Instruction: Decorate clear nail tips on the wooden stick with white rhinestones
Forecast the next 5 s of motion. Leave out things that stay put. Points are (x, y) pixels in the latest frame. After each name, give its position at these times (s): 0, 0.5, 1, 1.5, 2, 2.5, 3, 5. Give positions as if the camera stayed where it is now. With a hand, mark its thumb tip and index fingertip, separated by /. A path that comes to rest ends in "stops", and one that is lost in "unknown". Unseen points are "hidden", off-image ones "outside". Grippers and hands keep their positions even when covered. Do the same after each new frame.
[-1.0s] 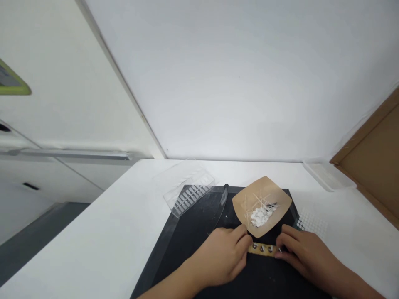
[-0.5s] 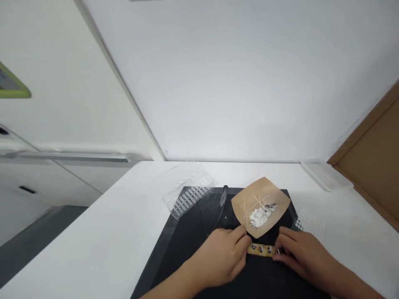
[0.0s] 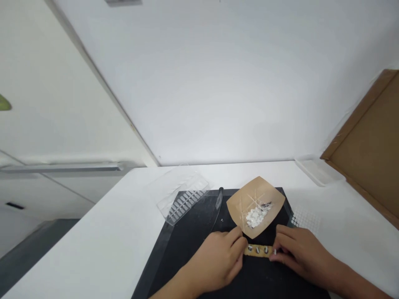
left hand: (241, 253)/(243, 254) (241, 250)/(245, 253) (242, 252)/(244, 254) (241, 251)/(244, 253) (241, 256)/(241, 254) (241, 253)/(241, 251) (242, 248)/(243, 246) (237, 248)/(241, 245)
right hand: (271, 256)/(277, 255) (271, 255)/(278, 255) (274, 254)/(280, 257) (273, 254)/(279, 256) (273, 259)/(277, 261) (271, 274)/(277, 255) (273, 266)/(275, 251) unknown

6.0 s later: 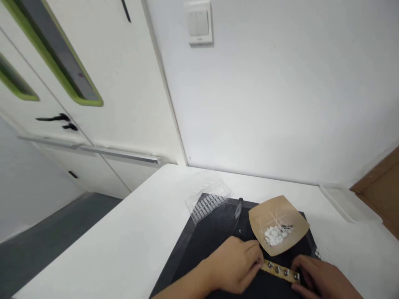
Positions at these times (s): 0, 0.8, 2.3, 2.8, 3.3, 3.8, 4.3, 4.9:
left hand: (258, 269)/(261, 266) (263, 260)/(259, 259) (264, 262)/(262, 260) (262, 260)/(261, 260) (264, 260)/(263, 264) (263, 260)/(263, 264) (263, 261)/(262, 260) (269, 261)/(271, 264)
right hand: (294, 286)/(295, 279) (303, 272)/(302, 268) (307, 269)/(305, 269) stops

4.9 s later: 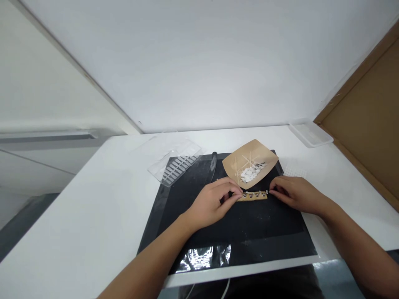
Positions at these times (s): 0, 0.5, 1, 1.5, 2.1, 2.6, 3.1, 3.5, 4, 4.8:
wooden stick with nail tip holders: (251, 196) (248, 197) (247, 199) (246, 197) (244, 198) (244, 198) (246, 199) (246, 201) (247, 199) (244, 201)
left hand: (239, 196)/(242, 197) (242, 193)/(238, 196) (241, 192)/(236, 196) (240, 191)/(236, 194) (239, 187)/(236, 191) (237, 188)/(234, 191) (240, 192)/(236, 195) (241, 198)/(237, 201) (240, 199)/(238, 202) (240, 205)/(239, 199)
right hand: (273, 192)/(272, 192) (273, 192)/(272, 192) (273, 192)/(273, 192) (273, 193)/(272, 192) (273, 193)/(272, 192) (273, 193)/(272, 192) (273, 193)/(272, 192) (273, 193)/(272, 193) (274, 193)/(272, 192) (268, 196)/(265, 197)

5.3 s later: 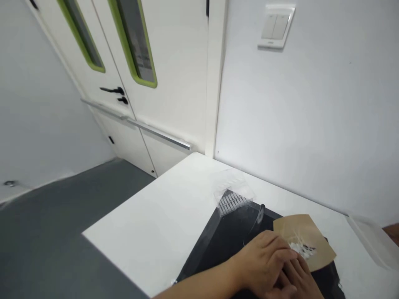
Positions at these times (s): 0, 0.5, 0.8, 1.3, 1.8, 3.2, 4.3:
wooden stick with nail tip holders: hidden hidden hidden outside outside hidden (307, 287)
left hand: (298, 295)/(299, 257) (297, 297)/(306, 270) (285, 260)/(293, 250) (266, 229)/(268, 223) (257, 221)/(258, 218) (308, 295)/(305, 290) (302, 287)/(300, 287)
right hand: (273, 275)/(266, 260) (273, 283)/(261, 263) (274, 289)/(267, 260) (285, 295)/(281, 273) outside/(304, 258) (311, 284)/(299, 246) (325, 286)/(320, 257)

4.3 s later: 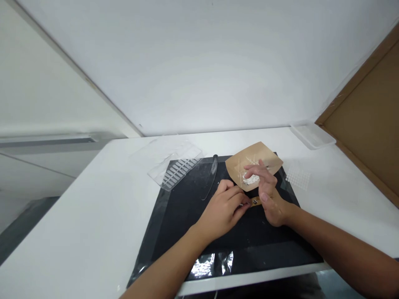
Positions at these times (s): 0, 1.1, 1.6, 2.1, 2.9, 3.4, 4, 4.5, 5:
left hand: (250, 204)/(250, 205) (249, 204)/(250, 205) (248, 205)/(249, 205) (247, 205)/(248, 204) (246, 206)/(247, 205) (248, 209)/(248, 205) (189, 194)/(183, 181) (122, 226)/(99, 225) (126, 228)/(110, 226)
right hand: (260, 195)/(254, 175) (267, 180)/(263, 188) (260, 190)/(257, 195) (258, 202)/(255, 202) (265, 200)/(270, 193) (266, 197)/(270, 199) (259, 199)/(262, 201) (260, 200)/(263, 202) (263, 200)/(267, 202)

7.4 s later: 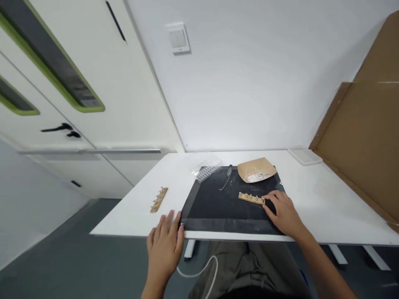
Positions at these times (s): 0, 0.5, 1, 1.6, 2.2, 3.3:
left hand: (179, 229)/(180, 213) (172, 254)/(157, 251) (193, 206)/(176, 205) (209, 193)/(204, 194) (208, 201)/(209, 198) (219, 197)/(219, 193)

